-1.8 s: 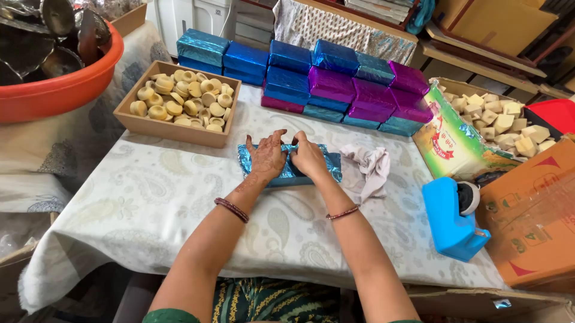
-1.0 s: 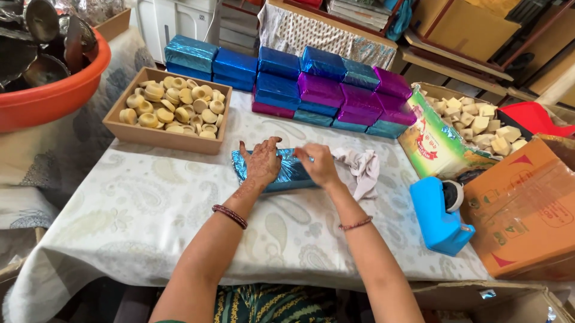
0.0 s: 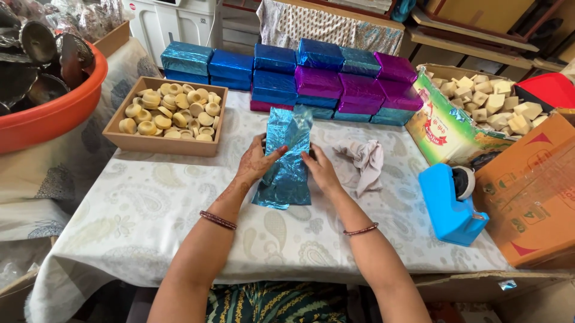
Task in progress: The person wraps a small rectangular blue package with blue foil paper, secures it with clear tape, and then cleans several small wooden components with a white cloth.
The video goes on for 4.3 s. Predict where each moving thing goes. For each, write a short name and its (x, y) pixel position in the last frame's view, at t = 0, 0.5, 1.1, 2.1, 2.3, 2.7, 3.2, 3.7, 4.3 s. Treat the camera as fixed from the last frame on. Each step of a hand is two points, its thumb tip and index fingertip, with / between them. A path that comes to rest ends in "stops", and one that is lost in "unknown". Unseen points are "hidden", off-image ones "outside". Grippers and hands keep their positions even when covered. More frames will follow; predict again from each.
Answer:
small box wrapped in light blue foil: (287, 161) (293, 161) (296, 163) (297, 163) (297, 165) (301, 166) (304, 171) (313, 175) (300, 167)
left hand: (286, 148)/(266, 136) (304, 167)/(273, 123) (302, 167)/(283, 141) (300, 157)/(293, 148) (300, 159)/(296, 149) (303, 170)/(300, 156) (306, 181)/(307, 166) (316, 190)/(315, 177) (307, 171)/(301, 160)
right hand: (304, 152)/(306, 145) (315, 165)/(332, 136) (322, 167)/(353, 140) (313, 159)/(311, 154) (312, 159)/(313, 154) (342, 149)/(337, 139) (323, 153)/(328, 139) (340, 154)/(336, 155) (316, 171)/(316, 154)

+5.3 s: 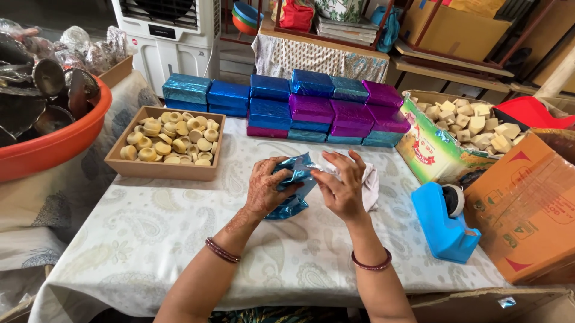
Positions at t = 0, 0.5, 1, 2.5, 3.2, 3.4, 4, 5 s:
left hand: (300, 186)/(293, 175) (299, 183)/(293, 173) (300, 185)/(291, 173) (293, 179)/(293, 171) (301, 193)/(288, 145) (295, 184)/(281, 143) (292, 181)/(289, 171) (292, 183)/(296, 174)
right hand: (314, 177)/(313, 172) (310, 182)/(316, 169) (305, 181)/(301, 175) (308, 176)/(315, 165) (307, 176)/(319, 161) (303, 179)/(312, 165) (303, 183)/(301, 180) (322, 182)/(325, 181)

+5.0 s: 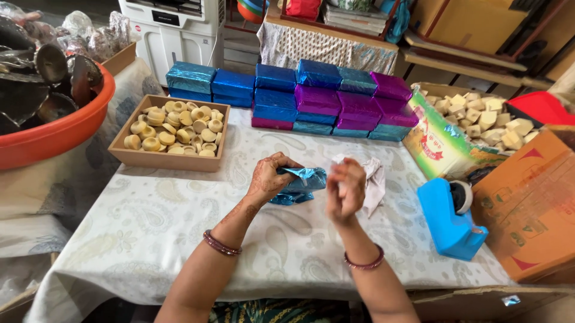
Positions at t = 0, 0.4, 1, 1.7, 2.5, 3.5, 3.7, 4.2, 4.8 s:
right hand: (328, 176)/(331, 175) (298, 190)/(311, 182) (303, 184)/(314, 156) (306, 176)/(303, 168) (309, 183)/(301, 170) (299, 180)/(302, 180) (301, 184)/(305, 180) (303, 179)/(306, 176) (303, 178)/(305, 175)

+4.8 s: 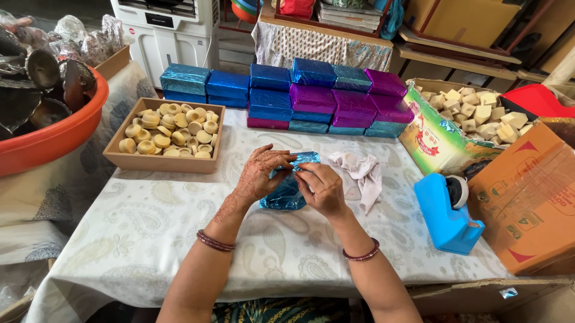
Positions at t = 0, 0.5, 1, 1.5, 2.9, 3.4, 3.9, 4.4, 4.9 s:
small box wrapped in light blue foil: (288, 182) (288, 181) (287, 180) (290, 178) (287, 142) (293, 166) (297, 165) (293, 171) (298, 167)
left hand: (290, 173)/(289, 168) (289, 170)/(293, 164) (293, 170)/(291, 166) (291, 177)/(291, 151) (264, 145)/(232, 133) (291, 170)/(274, 141) (284, 171)/(282, 147) (292, 179)/(293, 159) (292, 177)/(288, 153)
right hand: (297, 176)/(300, 172) (294, 176)/(294, 176) (292, 178)/(292, 178) (305, 169)/(312, 160) (289, 173)/(281, 168) (302, 170)/(310, 151) (289, 180)/(302, 165) (300, 177)/(309, 176) (304, 178)/(310, 174)

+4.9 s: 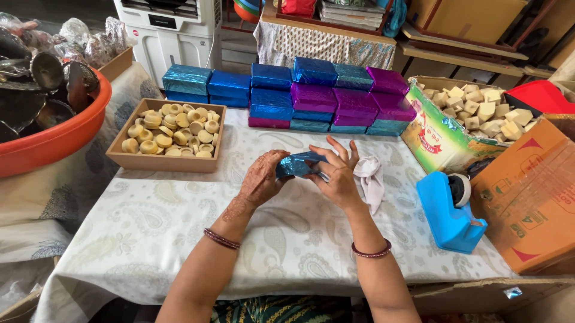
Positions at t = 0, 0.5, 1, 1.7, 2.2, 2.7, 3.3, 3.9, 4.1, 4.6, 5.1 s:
small box wrapped in light blue foil: (297, 166) (299, 169) (298, 169) (286, 165) (306, 161) (283, 161) (292, 162) (297, 165) (296, 165) (296, 168) (296, 172)
left hand: (292, 177)/(287, 153) (293, 181)/(295, 166) (292, 179)/(292, 159) (283, 163)/(278, 148) (291, 176)/(296, 159) (291, 175)/(297, 168) (283, 172)/(293, 163) (291, 170)/(289, 154) (294, 170)/(289, 155) (295, 174)/(293, 159) (292, 169)/(293, 163)
right hand: (304, 177)/(309, 173) (302, 183)/(310, 167) (303, 176)/(311, 165) (318, 159)/(338, 146) (326, 161)/(340, 143) (328, 158)/(327, 152) (325, 157)/(332, 148) (296, 170)/(321, 151) (302, 169)/(318, 152) (304, 172)/(307, 158) (309, 170)/(306, 164)

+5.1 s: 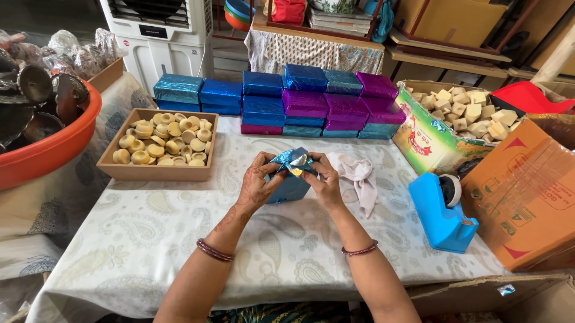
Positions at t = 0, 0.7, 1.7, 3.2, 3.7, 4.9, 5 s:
left hand: (286, 173)/(286, 167) (288, 172)/(276, 161) (289, 174)/(279, 161) (287, 177)/(283, 162) (290, 182)/(290, 160) (285, 178)/(294, 163) (286, 181)/(294, 163)
right hand: (302, 173)/(300, 167) (304, 172)/(315, 151) (303, 170)/(325, 145) (296, 173)/(312, 150) (300, 171)/(297, 166) (297, 181)/(291, 173) (298, 183)/(295, 178)

